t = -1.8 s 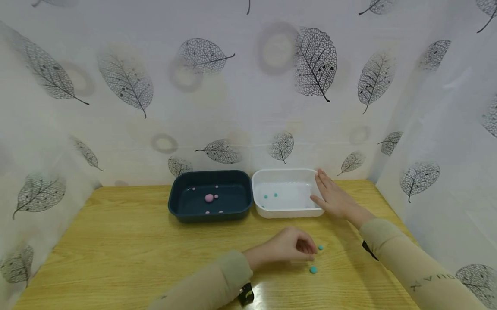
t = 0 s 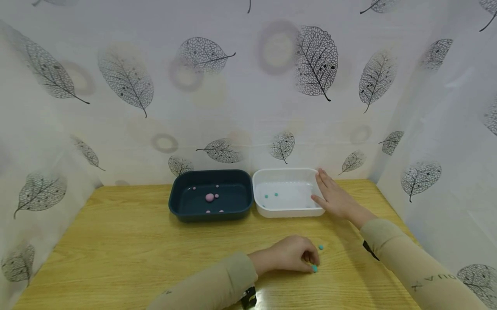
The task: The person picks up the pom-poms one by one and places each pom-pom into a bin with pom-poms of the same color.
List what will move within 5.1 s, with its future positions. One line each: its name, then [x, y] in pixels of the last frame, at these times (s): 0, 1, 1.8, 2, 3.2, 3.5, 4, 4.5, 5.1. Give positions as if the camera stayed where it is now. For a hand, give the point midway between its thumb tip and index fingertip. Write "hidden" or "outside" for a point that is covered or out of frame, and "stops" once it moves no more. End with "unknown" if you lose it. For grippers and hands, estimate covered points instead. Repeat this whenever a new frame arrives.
larger teal pom-pom: [315, 269] [316, 269] [313, 253] [312, 248] [296, 207] [292, 201] [284, 192] [279, 185] [276, 183]
left hand: [316, 269] [316, 269] [313, 255] [311, 249] [298, 208] [293, 201] [284, 193] [279, 185] [277, 183]

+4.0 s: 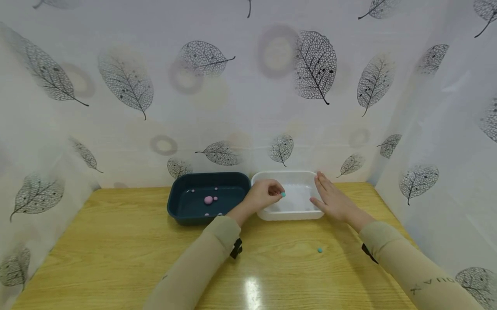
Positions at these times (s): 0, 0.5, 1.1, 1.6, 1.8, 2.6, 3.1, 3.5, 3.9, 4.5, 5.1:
larger teal pom-pom: [283, 195] [278, 188] [275, 185] hidden hidden hidden hidden hidden hidden hidden hidden
left hand: [283, 196] [278, 188] [276, 186] [275, 186] [276, 187] [283, 196] [295, 205] [305, 213] [312, 222] [318, 238] [319, 247]

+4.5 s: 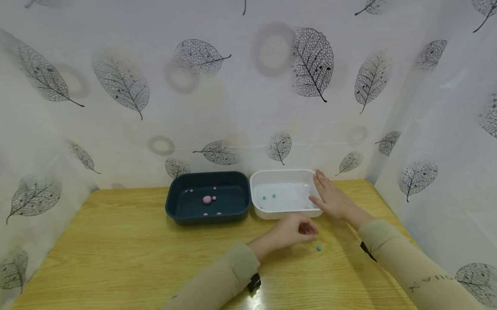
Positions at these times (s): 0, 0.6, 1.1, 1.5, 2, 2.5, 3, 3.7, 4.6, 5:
small teal pom-pom: [319, 249] [319, 249] [320, 249] [320, 249] [320, 249] [320, 250] [320, 250] [319, 243] [315, 222] [303, 202]
left hand: [317, 237] [318, 246] [319, 249] [319, 251] [320, 251] [320, 251] [320, 251] [319, 244] [315, 223] [303, 203]

